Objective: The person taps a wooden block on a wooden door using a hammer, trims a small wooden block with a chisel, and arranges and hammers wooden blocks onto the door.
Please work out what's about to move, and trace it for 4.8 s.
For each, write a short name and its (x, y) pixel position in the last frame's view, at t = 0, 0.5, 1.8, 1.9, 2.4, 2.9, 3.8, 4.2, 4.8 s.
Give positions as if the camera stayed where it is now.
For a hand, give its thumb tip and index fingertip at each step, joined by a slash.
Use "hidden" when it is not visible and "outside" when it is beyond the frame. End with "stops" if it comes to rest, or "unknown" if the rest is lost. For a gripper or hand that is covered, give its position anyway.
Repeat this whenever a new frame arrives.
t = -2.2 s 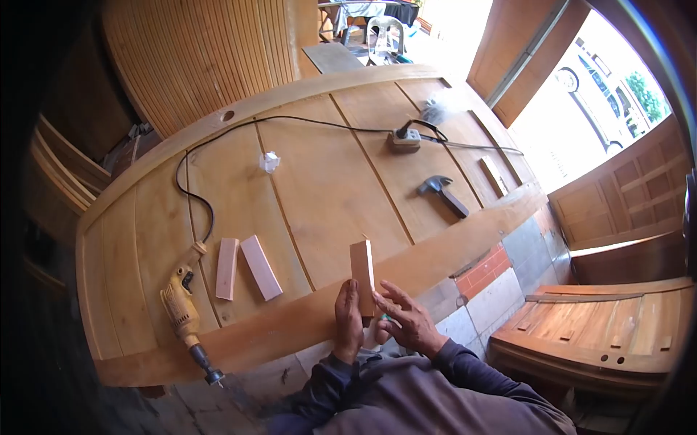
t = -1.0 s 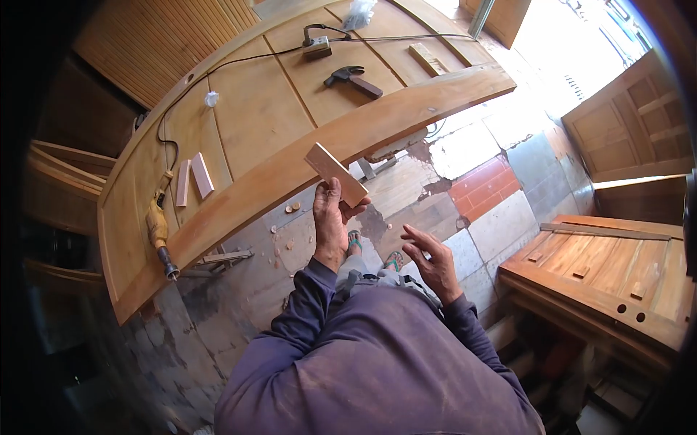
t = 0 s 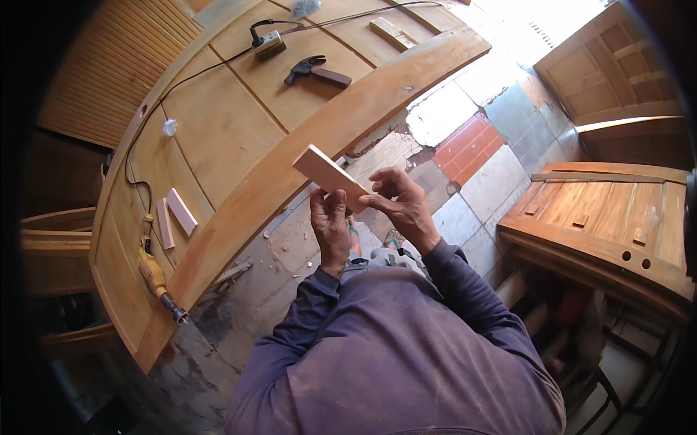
small rectangular wooden block: (331, 178) (368, 213) (436, 205) (447, 221) (466, 302) (423, 379) (323, 277) (247, 202) (259, 220)
wood-handled chisel: hidden hidden hidden hidden outside outside (371, 409) (262, 330) (288, 298)
left hand: (338, 192)/(334, 185) (362, 210)/(355, 193) (424, 219)/(431, 213) (435, 216)/(439, 212) (467, 300)/(463, 304) (426, 376)/(421, 378) (311, 283)/(320, 272) (240, 205)/(232, 190) (253, 228)/(247, 212)
right hand: (366, 195)/(373, 183) (374, 207)/(369, 179) (426, 248)/(457, 213) (431, 263)/(468, 235) (396, 390)/(400, 389) outside (387, 381)/(391, 369) (295, 293)/(297, 268) (303, 292)/(298, 272)

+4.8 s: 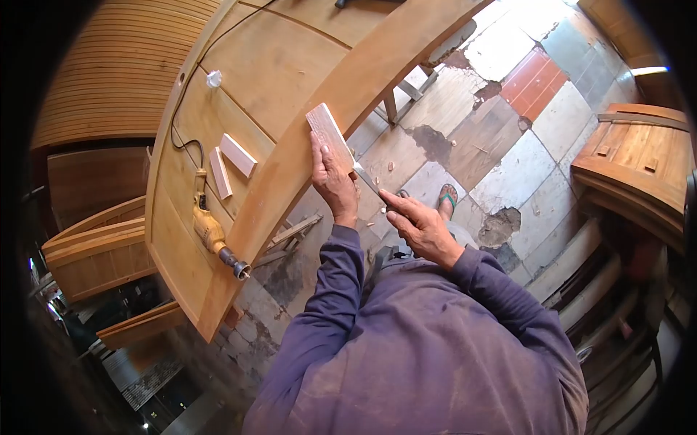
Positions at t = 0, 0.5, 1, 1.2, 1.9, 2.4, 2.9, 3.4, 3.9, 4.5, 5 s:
wood-handled chisel: (386, 199) (387, 188) (360, 187) (354, 187) (343, 184) (340, 190) (337, 187) (342, 183) (338, 174) (334, 185) (338, 189)
right hand: (391, 217)/(384, 193) (396, 209)/(384, 187) (386, 205)/(378, 187) (383, 207)/(376, 188) (377, 197)/(369, 179) (378, 195)/(371, 178) (378, 194)/(370, 178) (381, 191)/(374, 176) (378, 187)/(369, 172) stops

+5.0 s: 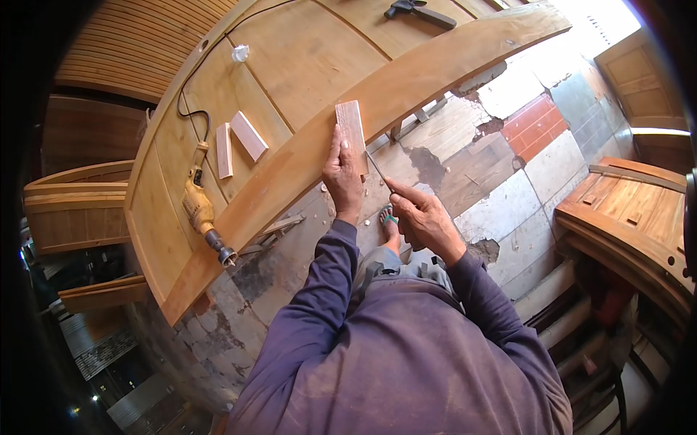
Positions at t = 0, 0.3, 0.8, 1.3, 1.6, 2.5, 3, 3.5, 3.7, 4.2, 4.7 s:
small rectangular wooden block: (352, 137) (352, 137) (352, 138) (351, 137) (351, 137) (352, 138) (395, 170) (446, 203) (448, 242) (450, 312) (440, 339)
wood-handled chisel: (390, 188) (390, 183) (394, 194) (392, 194) (390, 192) (391, 182) (438, 165) (469, 271) (471, 327) (425, 421) (428, 426)
left hand: (342, 144)/(335, 127) (343, 144)/(336, 127) (344, 144)/(337, 129) (344, 145)/(337, 130) (344, 145)/(336, 130) (343, 144)/(337, 126) (387, 179)/(380, 156) (440, 217)/(441, 207) (445, 256)/(448, 255) (441, 321)/(446, 312) (437, 344)/(442, 335)
right hand: (395, 196)/(386, 181) (392, 192)/(385, 177) (399, 202)/(389, 186) (396, 202)/(388, 184) (393, 198)/(386, 181) (395, 193)/(386, 179) (417, 183)/(428, 162) (448, 273)/(461, 266) (459, 329)/(466, 322) (423, 417)/(427, 422) (426, 426)/(430, 432)

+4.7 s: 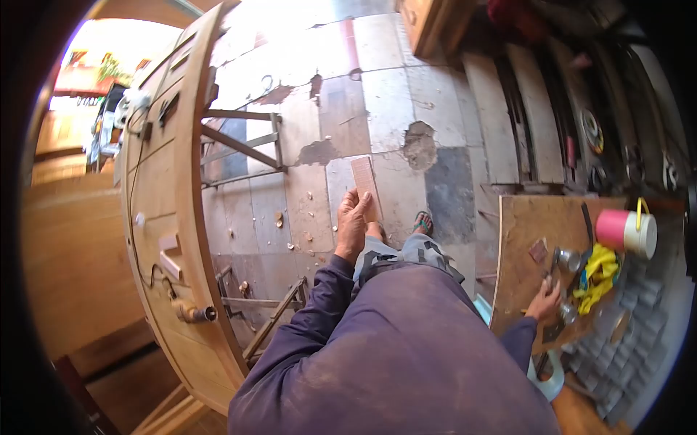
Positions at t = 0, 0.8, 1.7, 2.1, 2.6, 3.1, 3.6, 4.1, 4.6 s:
small rectangular wooden block: (366, 189) (244, 192) (155, 184) (164, 174) stops
left hand: (366, 194)/(367, 186) (241, 203)/(244, 195) (152, 188)/(154, 191) (158, 181)/(154, 188) (156, 181)/(151, 183) (154, 182)/(150, 184) (152, 184)/(150, 186) (156, 182)/(152, 184) (156, 197)/(158, 201)
right hand: (547, 280)/(560, 280) (264, 203)/(263, 195) (202, 103)/(201, 100) (167, 144)/(160, 143) (166, 163)/(165, 162) (167, 163)/(168, 161) (166, 160)/(168, 159) (168, 164)/(170, 162) (163, 155)/(162, 156)

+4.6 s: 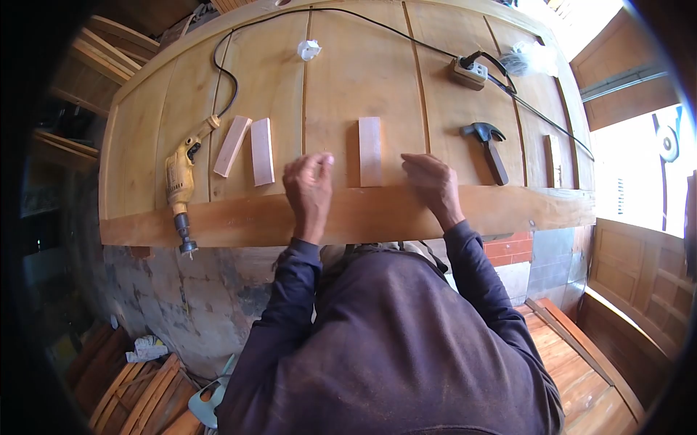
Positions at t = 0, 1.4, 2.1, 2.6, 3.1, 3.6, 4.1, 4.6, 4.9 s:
small rectangular wooden block: (370, 151) (367, 152) (367, 150) (378, 128) (363, 133) (366, 152) stops
left hand: (331, 156)/(325, 152) (361, 129)/(356, 110) (376, 138)/(357, 111) (371, 142)/(373, 110) (354, 116)/(358, 98) (363, 134)/(361, 113) (357, 177)/(350, 170) (349, 181)/(348, 174) (355, 166)/(355, 150)
right hand: (406, 167)/(406, 156) (415, 153)/(415, 143) (400, 144)/(401, 130) (395, 124)/(399, 119) (383, 157)/(387, 151) (390, 169)/(393, 166) (377, 123)/(375, 111) (407, 117)/(408, 107) (443, 151)/(447, 138)

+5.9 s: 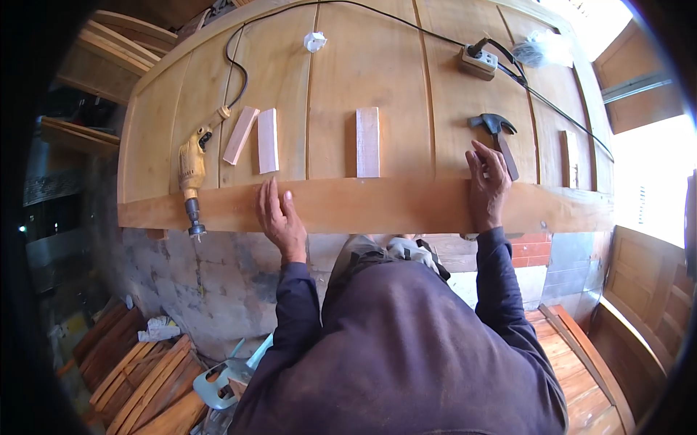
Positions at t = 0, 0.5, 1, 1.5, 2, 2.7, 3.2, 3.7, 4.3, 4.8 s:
clear plastic bag of nails: (540, 50) (540, 50) (540, 50) (540, 50) (540, 50) (540, 50) (539, 49) (523, 46) (530, 53) (528, 52)
left hand: (286, 193)/(273, 180) (297, 201)/(284, 183) (299, 201)/(284, 179) (302, 190)/(289, 169) (300, 194)/(287, 174) (300, 200)/(287, 178) stops
right hand: (471, 155)/(476, 146) (462, 170)/(471, 160) (417, 219)/(437, 195) (424, 308)/(432, 292) (436, 316)/(439, 310) (580, 230)/(575, 224) (563, 46)/(555, 42) (537, 48)/(536, 50) (532, 52)/(530, 46) (565, 39)/(560, 34)

